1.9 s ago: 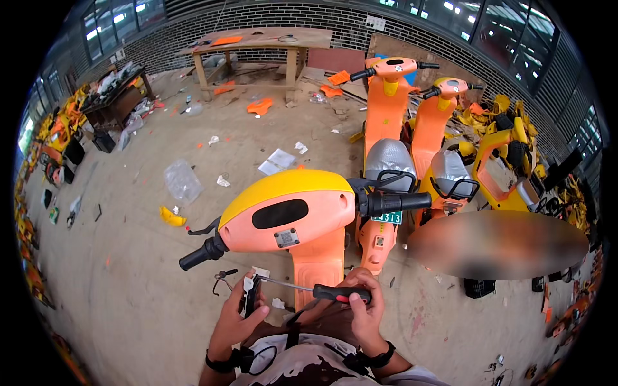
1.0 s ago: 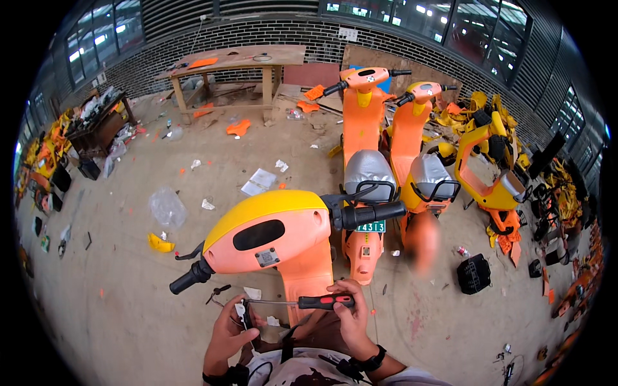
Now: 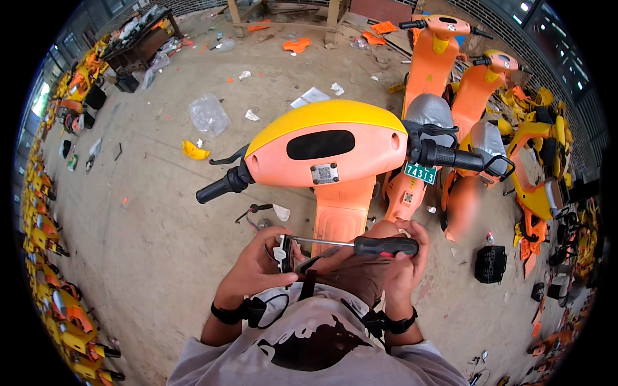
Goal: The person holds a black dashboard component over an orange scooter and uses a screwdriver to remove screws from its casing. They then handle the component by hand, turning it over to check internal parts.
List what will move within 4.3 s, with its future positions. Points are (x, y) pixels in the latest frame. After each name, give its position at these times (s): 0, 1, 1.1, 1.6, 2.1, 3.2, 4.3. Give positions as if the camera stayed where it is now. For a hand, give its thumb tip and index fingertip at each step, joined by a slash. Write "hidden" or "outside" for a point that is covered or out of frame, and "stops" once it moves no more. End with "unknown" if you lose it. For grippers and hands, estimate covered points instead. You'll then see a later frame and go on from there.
black dashboard component: (285, 257) (288, 260) (286, 261) (284, 261) (285, 262) (284, 266) (286, 271)

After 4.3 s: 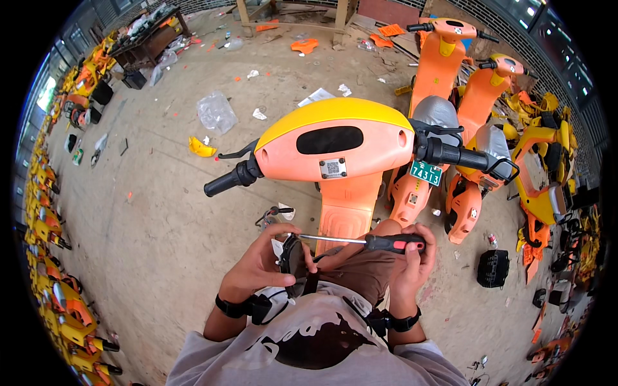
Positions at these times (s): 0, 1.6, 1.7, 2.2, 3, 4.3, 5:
black and red screwdriver: (372, 242) hidden (369, 245) (374, 244) (370, 259) stops

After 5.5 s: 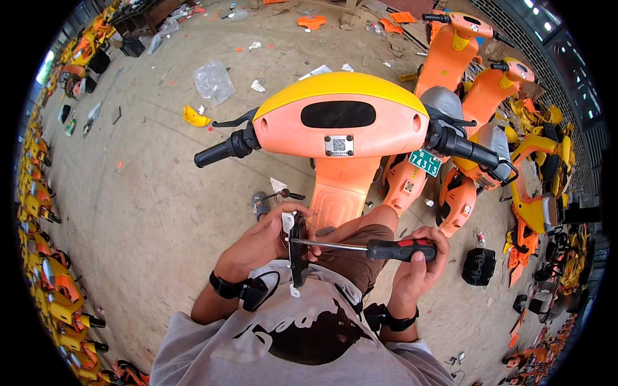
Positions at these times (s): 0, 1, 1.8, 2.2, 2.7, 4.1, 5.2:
black dashboard component: (296, 250) (295, 249) (291, 246) (291, 246) (290, 246) (292, 247) (289, 230)
black and red screwdriver: (373, 249) (368, 247) (368, 241) (368, 241) (366, 239) (367, 237) (365, 244)
left hand: (277, 217)/(307, 213) (276, 211)/(301, 212) (276, 207)/(298, 207) (275, 207)/(300, 207) (273, 207)/(299, 207) (275, 202)/(301, 209) (271, 184)/(298, 193)
right hand: (418, 253)/(431, 231) (414, 246)/(427, 223) (411, 243)/(427, 215) (413, 247)/(429, 214) (413, 245)/(422, 217) (400, 238)/(416, 219) (400, 244)/(415, 230)

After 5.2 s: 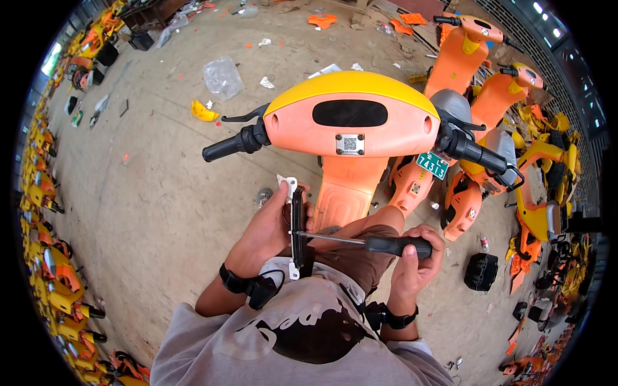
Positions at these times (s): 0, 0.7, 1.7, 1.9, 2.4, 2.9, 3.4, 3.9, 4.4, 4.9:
black dashboard component: (296, 228) (288, 223) (284, 224) (284, 222) (284, 223) (284, 223) (284, 224) (284, 223) (282, 219) (282, 218)
black and red screwdriver: (372, 244) (360, 240) (357, 241) (358, 241) (357, 241) (356, 240) (358, 240) (357, 236) (358, 246) (354, 250)
left hand: (280, 181)/(307, 190) (273, 179)/(299, 185) (269, 180)/(295, 186) (269, 179)/(295, 186) stops
right hand: (407, 246)/(423, 233) (397, 238)/(407, 223) (395, 248)/(421, 214) (398, 252)/(422, 213) (404, 244)/(423, 211) (402, 242)/(424, 210) (409, 240)/(425, 211) (402, 234)/(419, 212) (406, 244)/(421, 220) (400, 253)/(417, 223)

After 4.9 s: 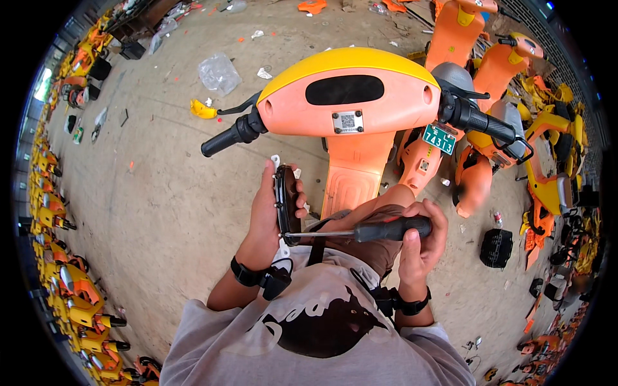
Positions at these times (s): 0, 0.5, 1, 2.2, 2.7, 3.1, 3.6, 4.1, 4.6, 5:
black dashboard component: (286, 206) (284, 205) (282, 204) (281, 204) (282, 205) (281, 205) (274, 204) (266, 206) (273, 209) (276, 212)
black and red screwdriver: (361, 233) (356, 233) (356, 234) (358, 234) (359, 233) (360, 233) (353, 232) (347, 231) (352, 232) (346, 235)
left hand: (267, 163)/(295, 170) (264, 162)/(292, 169) (261, 162)/(288, 168) (260, 162)/(288, 167) (259, 161)/(288, 166) (257, 163)/(288, 167) (253, 168)/(279, 170) (243, 170)/(270, 169) (245, 171)/(274, 173) (254, 172)/(283, 178)
right hand: (410, 232)/(425, 199) (403, 233)/(412, 202) (407, 224)/(425, 190) (407, 226)/(427, 185) (417, 229)/(431, 188) (412, 225)/(423, 190) (393, 226)/(404, 192) (387, 224)/(400, 191) (391, 224)/(404, 191) (386, 233)/(403, 200)

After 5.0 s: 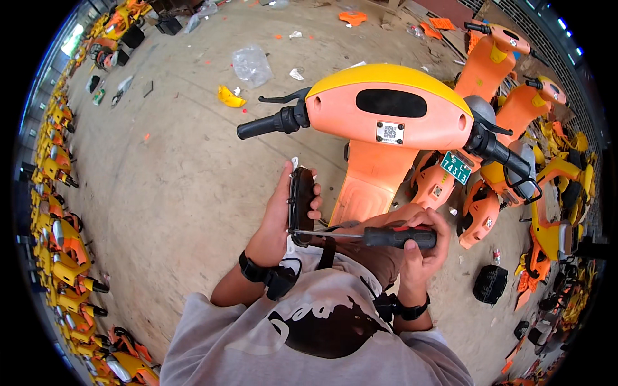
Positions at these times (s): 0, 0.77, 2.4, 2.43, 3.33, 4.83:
black dashboard component: (301, 206) (299, 196) (296, 203) (295, 203) (314, 198) (358, 209)
black and red screwdriver: (371, 236) (491, 221) (509, 228) (496, 220) (395, 241) (423, 245)
left hand: (287, 163)/(314, 174) (285, 159)/(312, 171) (281, 160)/(309, 167) (278, 160)/(307, 167) (304, 155)/(330, 165) (362, 169)/(376, 187)
right hand: (409, 239)/(428, 212) (429, 189)/(438, 162) (437, 191)/(444, 169) (449, 199)/(455, 176) (444, 247)/(451, 223) (468, 246)/(486, 214)

